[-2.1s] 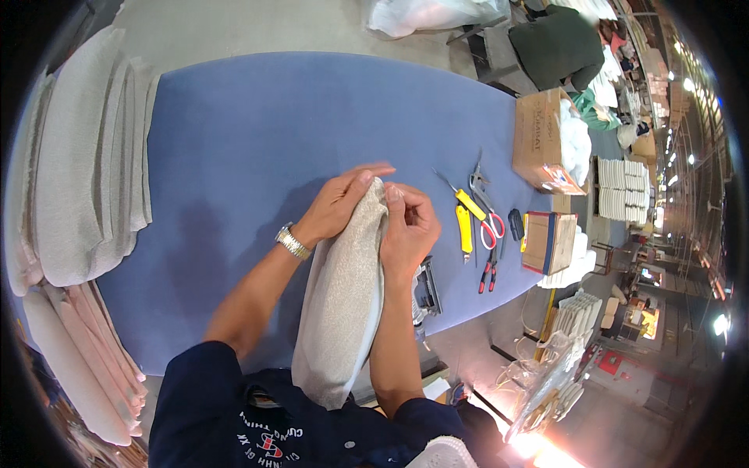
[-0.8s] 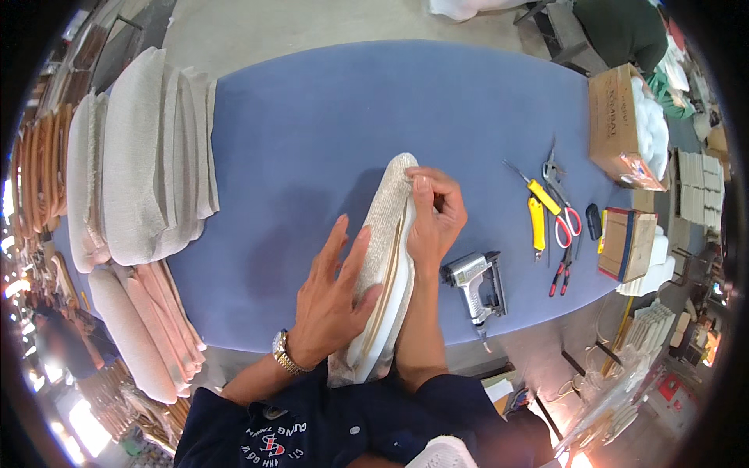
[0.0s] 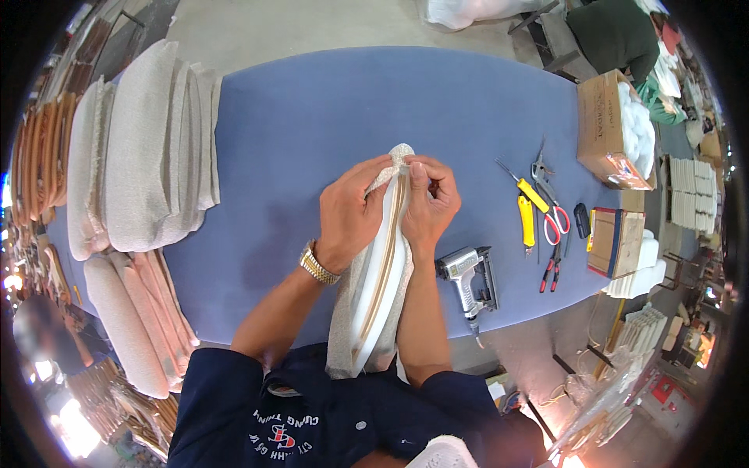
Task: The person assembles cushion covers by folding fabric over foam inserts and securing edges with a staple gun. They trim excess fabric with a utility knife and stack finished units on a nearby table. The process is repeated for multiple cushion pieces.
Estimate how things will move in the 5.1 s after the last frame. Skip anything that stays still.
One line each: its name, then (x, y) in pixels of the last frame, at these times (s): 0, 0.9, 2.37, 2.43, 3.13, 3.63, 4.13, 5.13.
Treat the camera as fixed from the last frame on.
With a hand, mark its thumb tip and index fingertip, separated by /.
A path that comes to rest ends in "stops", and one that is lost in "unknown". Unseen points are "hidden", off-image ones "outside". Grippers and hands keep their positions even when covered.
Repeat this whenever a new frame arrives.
beige fabric-covered cushion panel: (377, 263) (373, 246) (391, 262) (391, 261) (390, 250) (406, 259) (406, 260) (341, 248)
silver pneumatic staple gun: (468, 278) (468, 278) (488, 224) (476, 218) (462, 190) (448, 177) (451, 176) (430, 259)
left hand: (380, 182)/(388, 162) (399, 158)/(419, 152) (427, 203)/(438, 148) (427, 205)/(438, 147) (432, 206)/(442, 144) (453, 164)/(451, 168) (456, 159)/(446, 167) (354, 148)/(341, 154)
right hand: (412, 164)/(411, 170) (415, 197)/(413, 204) (490, 250)/(500, 197) (476, 246)/(476, 190) (475, 233)/(454, 168) (470, 221)/(437, 156) (467, 214)/(442, 160) (421, 260)/(441, 236)

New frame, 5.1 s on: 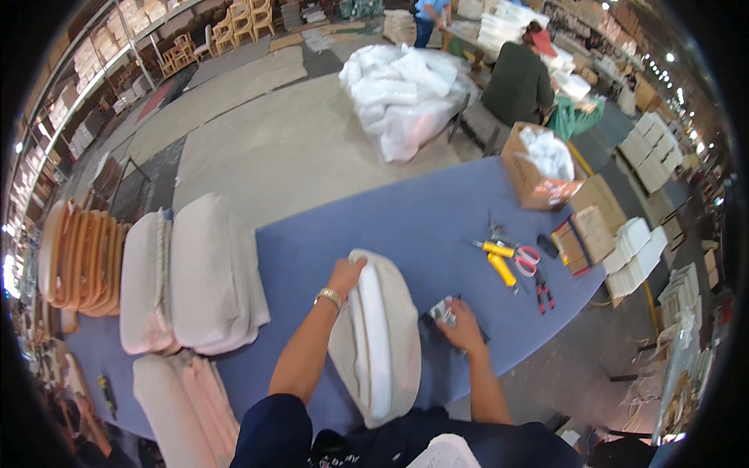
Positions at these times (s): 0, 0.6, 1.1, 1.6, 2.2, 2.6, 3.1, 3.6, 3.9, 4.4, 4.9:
beige fabric-covered cushion panel: (374, 336) (395, 341) (370, 339) (315, 328) (291, 421) (303, 421) (311, 384) (351, 338) (341, 350) (353, 345) (369, 362)
left hand: (366, 260)/(357, 271) (397, 360)/(367, 315) (384, 345)/(355, 306) (289, 377)/(262, 339) (278, 467)/(249, 437) outside/(255, 445) (282, 451)/(256, 431) (338, 408)/(314, 379) (322, 413)/(303, 388) (340, 405)/(313, 373) (380, 333)/(354, 298)
right hand: (437, 328)/(446, 307) (437, 216)/(424, 196) (427, 215)/(394, 204) (375, 268)/(355, 281) (342, 332)/(334, 332) (317, 372)/(312, 372) (340, 265)/(336, 271) (384, 322)/(383, 331) (378, 329)/(380, 340) (379, 300)/(385, 299) (386, 303)/(388, 312)

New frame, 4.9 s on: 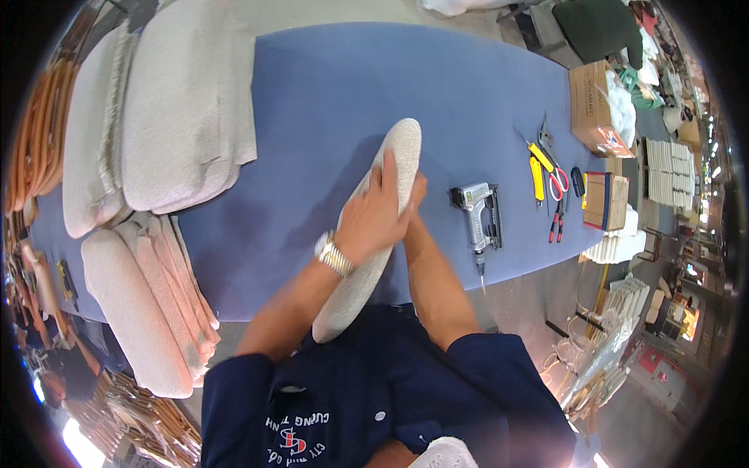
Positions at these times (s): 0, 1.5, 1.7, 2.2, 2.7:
beige fabric-covered cushion panel: (371, 230) (371, 206) (363, 220) (363, 210) (379, 216)
left hand: (408, 206)/(385, 150) (364, 262)/(336, 208) (400, 138)/(379, 90) (345, 293)/(317, 258) (377, 301)/(346, 277)
right hand: (402, 160)/(397, 170) (381, 226)/(368, 231) (379, 225)/(369, 229) (373, 220)/(365, 218) (398, 204)/(389, 203)

